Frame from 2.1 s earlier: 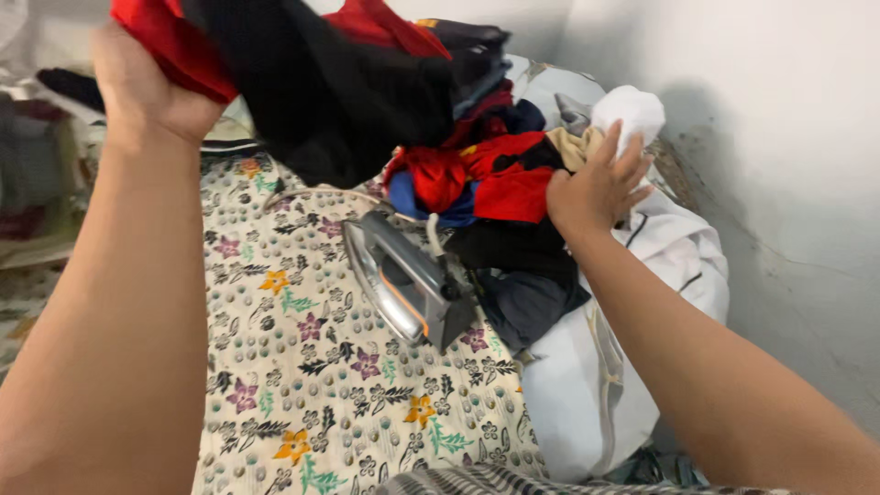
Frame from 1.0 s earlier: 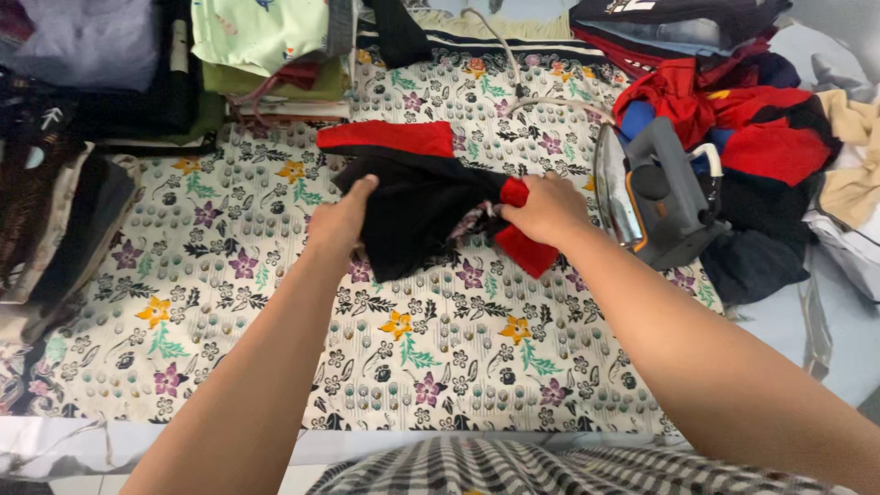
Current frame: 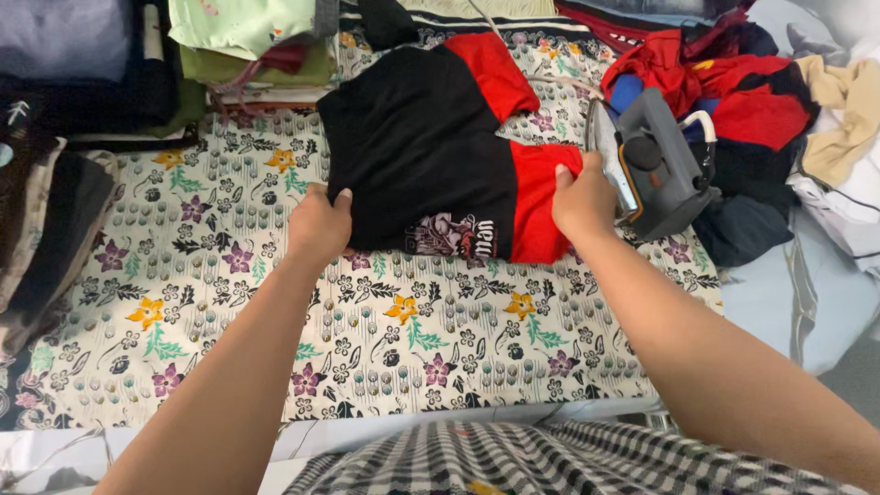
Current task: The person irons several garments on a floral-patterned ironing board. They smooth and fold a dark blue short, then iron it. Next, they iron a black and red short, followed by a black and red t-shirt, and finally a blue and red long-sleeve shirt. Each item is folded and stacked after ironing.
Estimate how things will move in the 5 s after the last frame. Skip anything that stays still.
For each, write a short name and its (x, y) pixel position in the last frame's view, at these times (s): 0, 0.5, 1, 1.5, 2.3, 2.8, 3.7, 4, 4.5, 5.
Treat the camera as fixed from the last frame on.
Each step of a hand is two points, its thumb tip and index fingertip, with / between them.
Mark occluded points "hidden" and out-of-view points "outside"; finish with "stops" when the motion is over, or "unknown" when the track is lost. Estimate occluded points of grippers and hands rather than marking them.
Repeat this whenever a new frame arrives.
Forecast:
black shorts with red cuffs: (433, 158) (422, 161) (391, 140) (391, 140) (391, 140) (429, 171) (419, 237) stops
gray and orange iron: (653, 168) (628, 154) (453, 216) (454, 203) (639, 180) (652, 181) (652, 181) (644, 189) (561, 151) (458, 131)
left hand: (346, 192)/(327, 195) (330, 191)/(310, 206) (320, 194)/(312, 216) (324, 193)/(316, 213) (332, 184)/(322, 203) (336, 189)/(319, 206) (296, 193)/(298, 205) (305, 190)/(302, 216) (304, 190)/(304, 213) (296, 193)/(296, 217)
right hand: (559, 165)/(584, 155) (634, 124)/(660, 90) (462, 182)/(472, 169) (457, 173)/(472, 163) (619, 155)/(655, 101) (539, 203)/(551, 163) (503, 140)/(500, 140) (607, 130)/(624, 93) (543, 111)/(543, 81) (450, 99)/(466, 92)

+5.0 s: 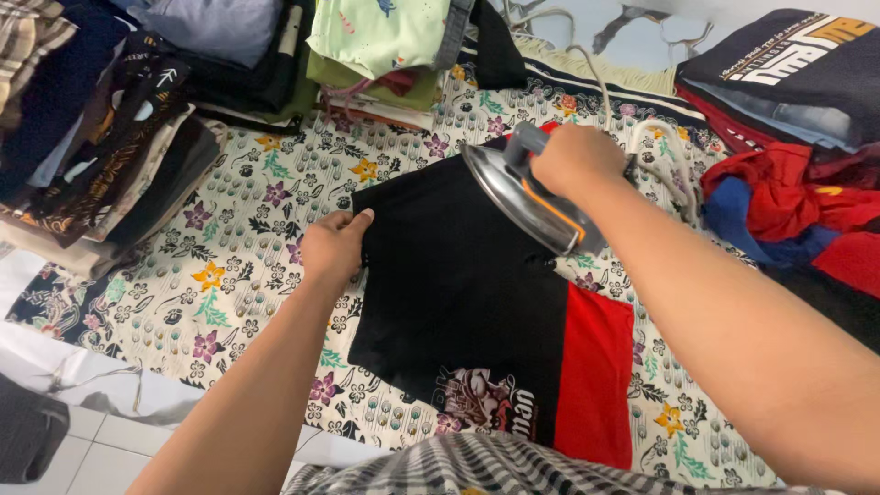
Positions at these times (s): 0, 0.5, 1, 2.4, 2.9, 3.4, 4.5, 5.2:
black shorts with red cuffs: (467, 296) (467, 296) (476, 292) (483, 305) (490, 238) (507, 239) (507, 239) (482, 230)
gray and orange iron: (536, 199) (686, 198) (689, 212) (689, 212) (689, 212) (675, 204) (691, 258) (721, 263)
left hand: (368, 214)/(361, 235) (371, 212)/(368, 229) (354, 213)/(362, 217) (397, 263)/(381, 270) (399, 240)/(382, 241) (412, 243)/(381, 238) (417, 240)/(380, 235) (402, 216)/(389, 234)
right hand: (536, 163)/(554, 159) (694, 159)/(733, 127) (557, 175)/(567, 158) (580, 302)/(614, 280) (580, 259)/(605, 226) (697, 189)/(720, 156) (698, 220)/(721, 228) (524, 220)/(542, 182)

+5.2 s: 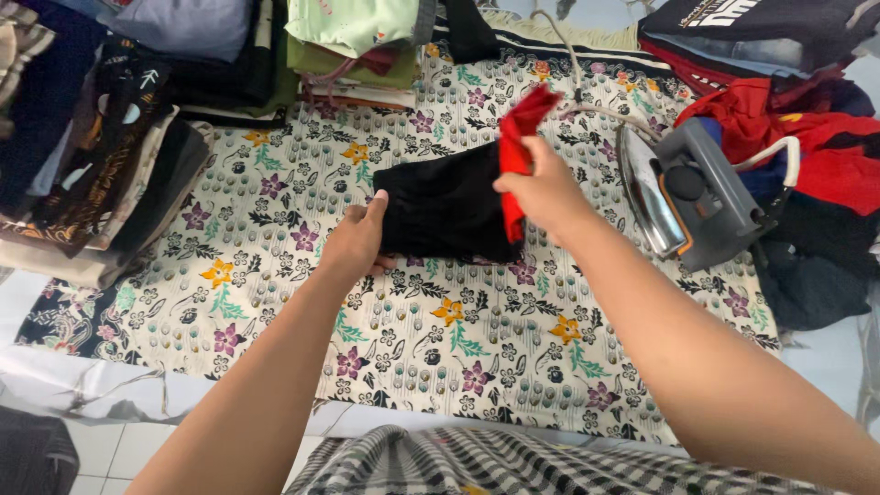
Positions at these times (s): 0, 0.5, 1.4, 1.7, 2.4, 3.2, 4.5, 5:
black shorts with red cuffs: (461, 199) (430, 193) (497, 201) (497, 201) (400, 144) (193, 11) stops
gray and orange iron: (694, 195) (694, 195) (622, 188) (561, 196) (658, 187) (658, 187) (662, 165) (663, 149)
black t-shirt with red sleeves: (832, 162) (832, 162) (832, 162) (832, 162) (832, 162) (832, 162) outside outside
left hand: (382, 194)/(372, 216) (394, 201)/(367, 222) (451, 209)/(442, 230) (463, 220)/(435, 223) (377, 131)/(367, 120) outside (708, 226)/(723, 160) (727, 205)/(728, 163)
right hand: (500, 184)/(514, 146) (419, 259)/(433, 202) (615, 145)/(633, 147) (555, 158)/(567, 148) (449, 132)/(429, 169) (285, 9)/(281, 7) outside outside

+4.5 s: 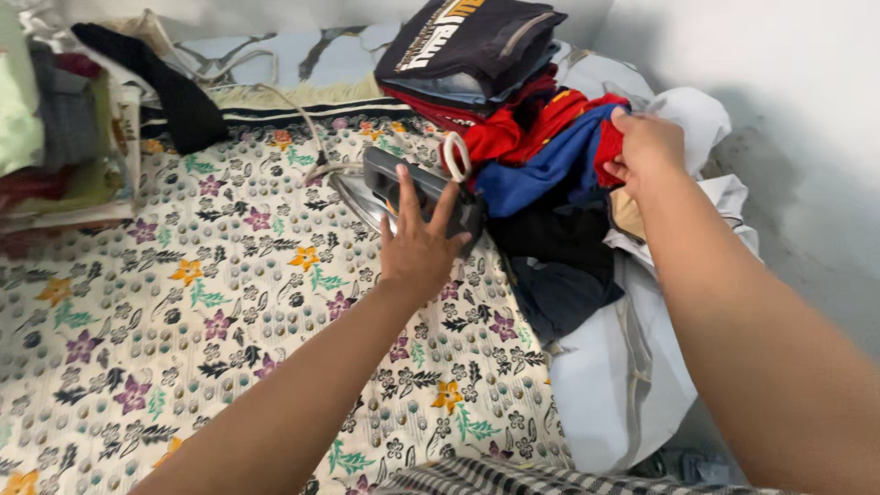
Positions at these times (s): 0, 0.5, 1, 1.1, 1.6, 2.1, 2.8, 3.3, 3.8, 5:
gray and orange iron: (406, 195) (399, 182) (413, 178) (413, 178) (413, 178) (413, 178) (413, 178) (413, 178) (413, 178) (505, 137)
black t-shirt with red sleeves: (605, 138) (606, 152) (556, 203) (558, 223) (499, 202) (217, 381) (247, 351) (252, 361) (261, 358) (269, 349)
blue and red long-sleeve shirt: (536, 176) (536, 176) hidden hidden hidden (486, 221) (520, 208) (586, 193) (591, 183) (590, 178)
left hand: (465, 238)/(452, 178) (471, 215)/(461, 177) (493, 179)/(509, 210) (511, 201)/(508, 215) (387, 173)/(397, 179) (32, 338)/outside (200, 295)/(158, 272) (171, 276)/(140, 279) (260, 232)/(235, 232) (226, 292)/(173, 259)
right hand: (609, 110)/(610, 120) (618, 156)/(635, 164) (546, 229)/(547, 229) (546, 254)/(543, 259) (591, 255)/(613, 214) (560, 165)/(597, 135) (473, 297)/(482, 257) (597, 204)/(620, 196) (590, 234)/(592, 197) (521, 145)/(551, 125)

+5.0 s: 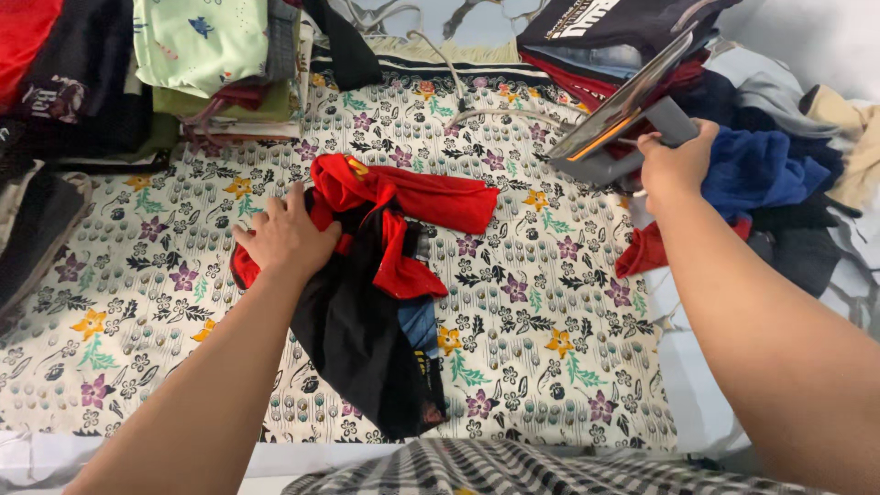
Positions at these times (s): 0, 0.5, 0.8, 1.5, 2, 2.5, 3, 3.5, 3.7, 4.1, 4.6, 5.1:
gray and orange iron: (630, 124) (565, 136) stops
black t-shirt with red sleeves: (364, 289) (352, 287) (327, 298) (370, 284) (313, 307) (337, 309) (333, 324) (568, 400) (619, 432) (612, 472) (615, 456) (592, 313)
left hand: (336, 231)/(296, 192) (259, 203)/(256, 184) (225, 226)/(198, 208) (329, 267)/(303, 258) (249, 257)/(241, 254) (241, 250)/(242, 222) (282, 234)/(273, 214) (536, 409)/(535, 375) (573, 397)/(571, 361) (598, 310)/(561, 305) (569, 392)/(543, 380) (453, 213)/(452, 224)
right hand: (642, 136)/(681, 119) (387, 157)/(420, 132) (355, 166)/(366, 164) (424, 149)/(483, 143) (290, 225)/(284, 234) (353, 205)/(350, 201) (408, 243)/(408, 232) (756, 354)/(767, 341) (763, 419)/(758, 398) outside/(770, 484) (787, 471)/(817, 477) (813, 197)/(825, 195)

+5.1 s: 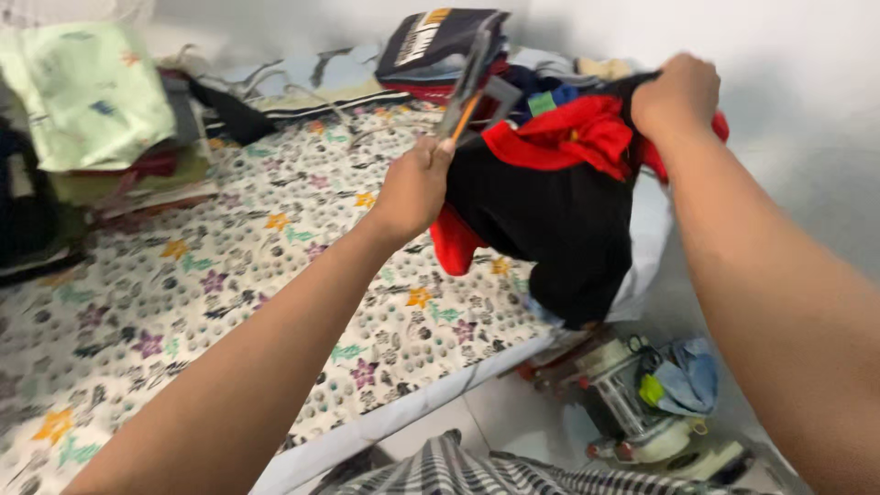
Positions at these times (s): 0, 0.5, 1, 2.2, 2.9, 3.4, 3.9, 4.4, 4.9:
black t-shirt with red sleeves: (557, 199) (392, 199) (390, 197) (468, 191) (687, 245) (708, 332) (711, 236) (668, 278) (387, 191)
left hand: (448, 141)/(442, 159) (275, 221)/(272, 221) (331, 154)/(337, 170) (489, 145)/(493, 137) (649, 198)/(624, 181) (642, 275)/(626, 276) (681, 174)/(684, 149) (629, 201)/(594, 199) (275, 204)/(273, 231)
right hand: (655, 83)/(661, 82) (444, 150)/(443, 132) (483, 196)/(495, 192) (554, 219)/(566, 205) (810, 251)/(813, 239) (804, 328)/(775, 330) (847, 261)/(819, 247) (812, 200)/(798, 191) (414, 77)/(386, 50)

